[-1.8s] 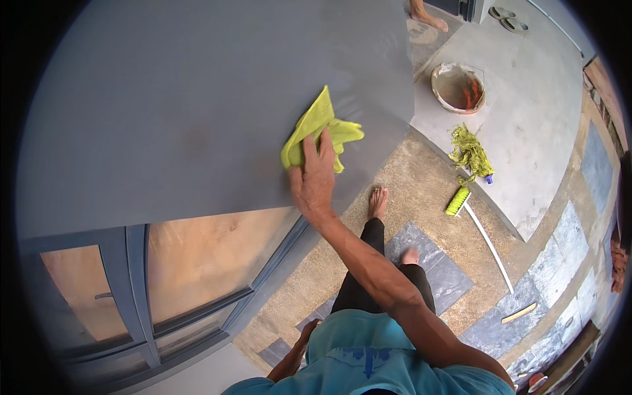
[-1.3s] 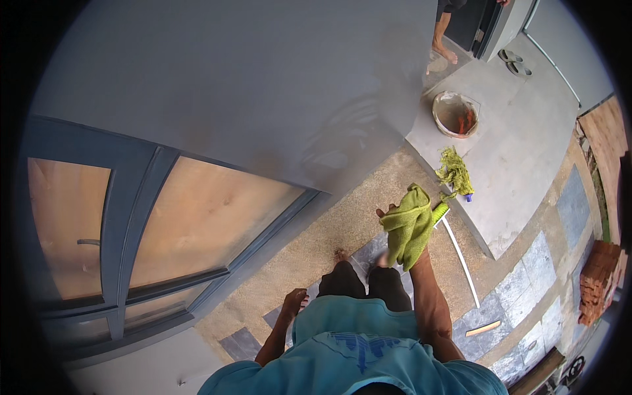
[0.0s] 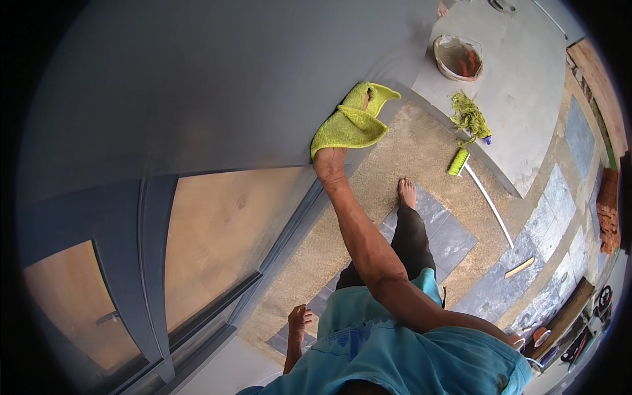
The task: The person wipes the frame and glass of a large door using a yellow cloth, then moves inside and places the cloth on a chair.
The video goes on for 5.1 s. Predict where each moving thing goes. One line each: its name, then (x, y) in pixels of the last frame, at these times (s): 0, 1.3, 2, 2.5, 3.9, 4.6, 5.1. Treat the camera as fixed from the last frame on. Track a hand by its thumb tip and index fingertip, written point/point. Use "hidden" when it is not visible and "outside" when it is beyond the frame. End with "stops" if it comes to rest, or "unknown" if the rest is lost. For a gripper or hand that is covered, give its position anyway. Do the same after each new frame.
yellow-green cloth: (354, 120) (337, 192) (518, 237) (492, 279) (585, 134) hidden hidden
left hand: (304, 306)/(306, 305) (306, 281)/(307, 280) (371, 263)/(367, 259) (445, 67)/(443, 53) unknown
right hand: (326, 127)/(329, 115) (380, 164)/(353, 155) (523, 232)/(517, 228) (495, 277)/(490, 281) (590, 138)/(586, 133) (555, 40)/(557, 44) outside

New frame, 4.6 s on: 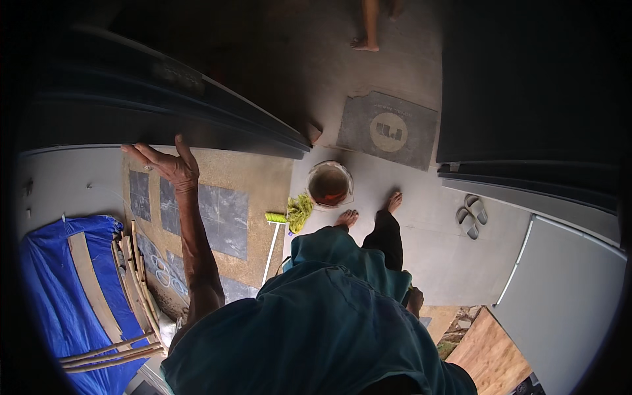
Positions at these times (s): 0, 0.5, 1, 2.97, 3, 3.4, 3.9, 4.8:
left hand: (180, 136)/(135, 145) (139, 149)/(127, 155) (158, 161)/(139, 172) outside outside outside outside outside
right hand: (410, 289)/(409, 291) (430, 186)/(431, 188) (403, 106)/(405, 108) outside outside outside outside outside

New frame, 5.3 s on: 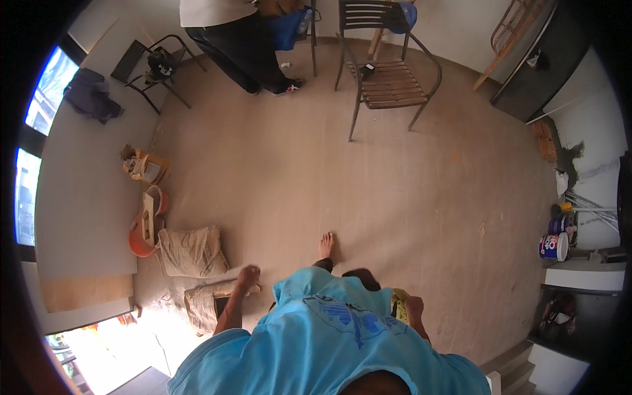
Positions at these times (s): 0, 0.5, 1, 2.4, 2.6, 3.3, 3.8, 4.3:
yellow-green cloth: (399, 304) (426, 257) (448, 209) (424, 97) (419, 100) (422, 90) stops
left hand: (261, 267)/(261, 271) (268, 215)/(269, 218) (320, 219)/(319, 223) (355, 186)/(352, 194) (355, 171)/(352, 179) (366, 122)/(363, 127) (368, 149)/(369, 157) (392, 92)/(391, 95)
right hand: (405, 300)/(410, 304) (414, 273)/(416, 277) (447, 214)/(451, 214) (423, 101)/(423, 99) (421, 110)/(421, 110) (432, 116)/(428, 118) (440, 132)/(439, 134) (432, 80)/(430, 81)

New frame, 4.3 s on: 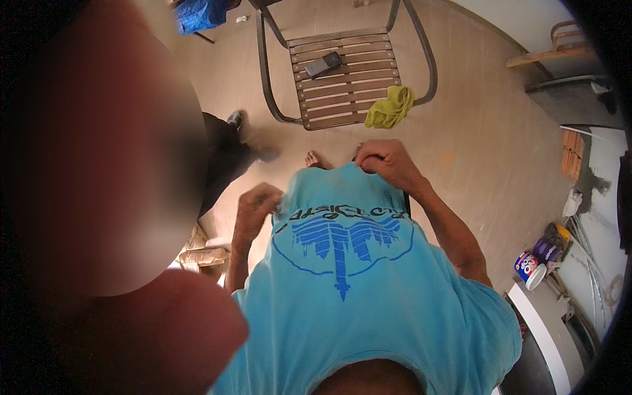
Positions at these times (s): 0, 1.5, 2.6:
left hand: (279, 201)/(280, 201) (277, 271)/(277, 266) (227, 242)/(224, 238)
right hand: (367, 166)/(363, 165) (322, 218)/(327, 210) (335, 199)/(336, 191)

